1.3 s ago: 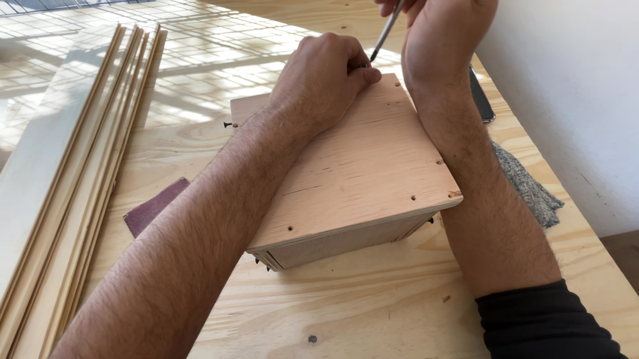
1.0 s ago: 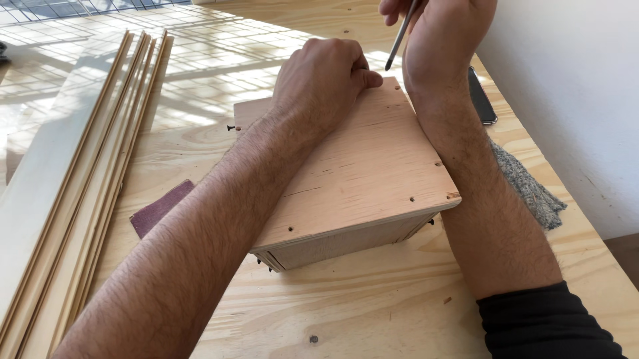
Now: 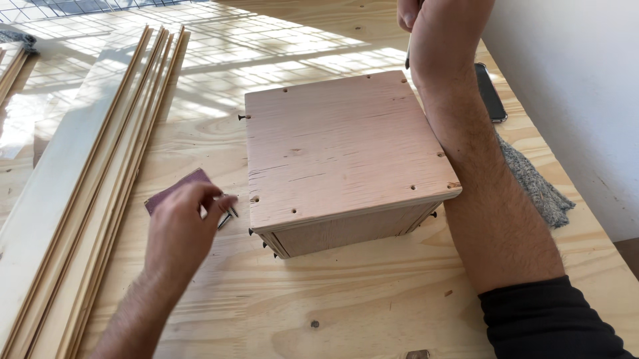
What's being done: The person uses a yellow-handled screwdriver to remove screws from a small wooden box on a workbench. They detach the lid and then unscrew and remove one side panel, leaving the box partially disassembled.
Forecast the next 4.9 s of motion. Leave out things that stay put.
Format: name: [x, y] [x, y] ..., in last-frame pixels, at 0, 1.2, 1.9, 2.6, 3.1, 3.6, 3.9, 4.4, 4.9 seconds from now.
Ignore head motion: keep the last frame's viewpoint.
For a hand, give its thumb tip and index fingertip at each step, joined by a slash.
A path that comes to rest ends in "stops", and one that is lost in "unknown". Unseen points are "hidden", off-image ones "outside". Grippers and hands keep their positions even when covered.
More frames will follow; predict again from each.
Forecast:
yellow-handled screwdriver: [410, 42] outside [497, 8] [455, 32] [445, 24] [487, 65] outside [508, 288] [521, 315]
square plywood lid: [344, 145] [329, 130] [208, 101] [224, 128] [221, 130] [214, 132] stops
small plywood box: [346, 226] [346, 226] [346, 226] [346, 226] [346, 226] [339, 169] [327, 172] [308, 187] [311, 182]
black screw: hidden hidden [442, 205] [442, 205] [442, 205] [442, 205] [442, 205] [442, 205] [407, 282]
left hand: [231, 194]/[216, 190] [237, 201]/[202, 160] [164, 122]/[138, 113] [188, 167]/[170, 134] [196, 161]/[182, 134] [387, 243]/[366, 180] [375, 233]/[326, 216] [304, 211]/[282, 222] [411, 277]/[398, 270]
right hand: outside/[385, 5] [428, 7]/[426, 30] outside outside outside/[404, 28] [503, 12]/[516, 60] outside [500, 315]/[493, 284] [548, 338]/[558, 308]

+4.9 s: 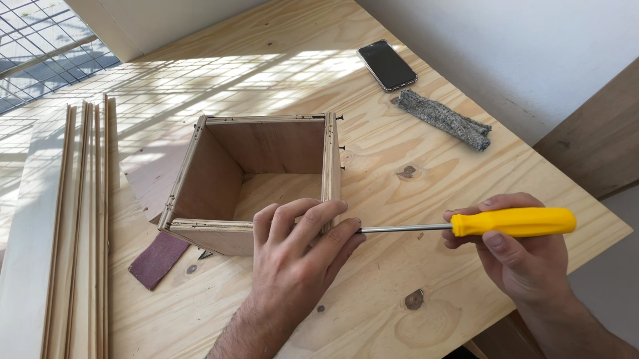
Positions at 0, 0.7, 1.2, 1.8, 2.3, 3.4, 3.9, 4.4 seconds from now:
yellow-handled screwdriver: [464, 225] [448, 214] [443, 227] [451, 225] [467, 200] [428, 114] [426, 110] [420, 109]
left hand: [366, 228]/[354, 227] [351, 223]/[350, 226] [351, 225]/[347, 223] [358, 233]/[348, 218] [341, 220]/[343, 237] [359, 230]/[341, 235] [359, 232]/[343, 235] [347, 221]/[346, 235]
right hand: [488, 233]/[486, 208] [528, 194]/[465, 215] [507, 236]/[471, 190] [486, 235]/[493, 213] [509, 211]/[499, 185] [460, 112]/[457, 98] [453, 120]/[465, 74] [434, 125]/[445, 91]

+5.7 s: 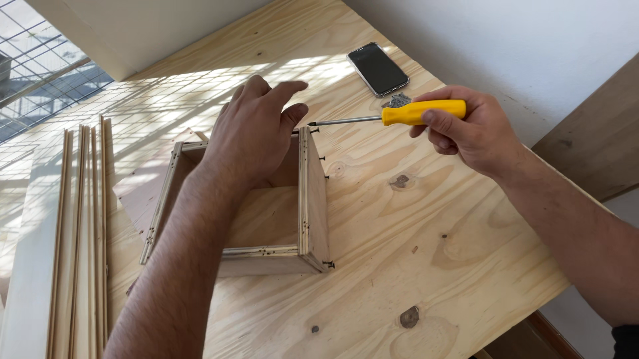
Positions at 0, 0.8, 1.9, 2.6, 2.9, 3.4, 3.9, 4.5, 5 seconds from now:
yellow-handled screwdriver: [389, 117] [406, 112] [402, 112] [403, 113] [403, 112] [405, 110] [406, 110] [401, 127] [395, 139]
black screw: [313, 131] hidden [326, 128] [323, 128] [322, 128] [321, 128] [326, 125] hidden hidden
left hand: [297, 105]/[296, 76] [337, 115]/[335, 137] [328, 112]/[323, 146] [331, 118]/[322, 149] [333, 122]/[322, 147] [315, 122]/[317, 152] [315, 130]/[321, 148] [322, 135]/[322, 142] [328, 130]/[323, 143]
right hand: [422, 120]/[410, 106] [449, 86]/[435, 95] [446, 97]/[433, 100] [434, 118]/[439, 90] [450, 101]/[441, 94] [437, 114]/[444, 89] [430, 114]/[432, 91] [422, 122]/[419, 109] [417, 130]/[409, 121]

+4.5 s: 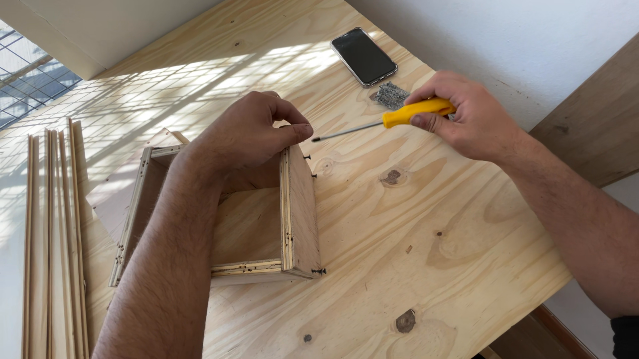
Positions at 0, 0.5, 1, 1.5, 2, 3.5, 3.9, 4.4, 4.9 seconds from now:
yellow-handled screwdriver: [389, 120] [384, 133] [381, 142] stops
left hand: [304, 133]/[306, 140] [310, 128]/[307, 141] [315, 133]/[308, 123] [265, 62]/[277, 87] [277, 88]/[291, 105] [309, 143]/[308, 157] [309, 143]/[308, 157] [310, 141]/[308, 155] [307, 143]/[308, 151]
right hand: [412, 114]/[408, 99] [407, 122]/[398, 113] [398, 143]/[395, 135] [390, 148]/[396, 140] [393, 149]/[396, 129] [391, 146]/[400, 131] [386, 150]/[400, 133] [388, 149]/[393, 137] [385, 150]/[388, 133]

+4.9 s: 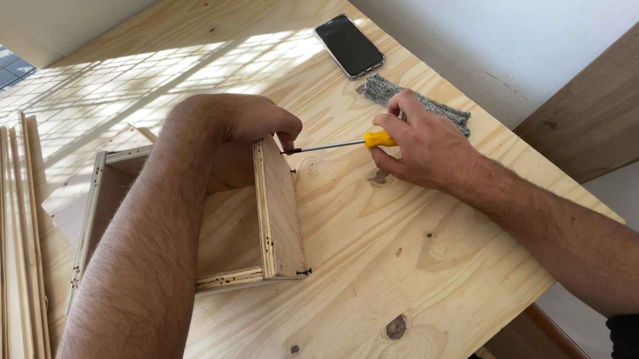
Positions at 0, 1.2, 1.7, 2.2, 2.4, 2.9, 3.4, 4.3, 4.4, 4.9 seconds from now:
yellow-handled screwdriver: [370, 140] [372, 146] [371, 151] [373, 148] [374, 147] [375, 146] [375, 155] [389, 138] [389, 139] [406, 110]
black screw: [288, 152] [288, 151] [288, 152] [289, 154] [289, 151] [290, 153] [290, 154] [322, 170] [322, 170] hidden
left hand: [294, 144]/[295, 151] [290, 143]/[289, 144] [291, 145]/[287, 142] [294, 143]/[294, 143] [296, 138]/[296, 141] [295, 137]/[303, 143] [297, 138]/[303, 142] [295, 153]/[293, 145] [305, 142]/[299, 136] [316, 151]/[322, 146]
right hand: [376, 148]/[379, 129] [374, 152]/[378, 135] [369, 163]/[377, 149] [369, 156]/[377, 141] [371, 158]/[379, 140] [367, 157]/[377, 135] [371, 167]/[379, 149] [385, 144]/[384, 130] [381, 148]/[386, 138] [390, 114]/[406, 120]

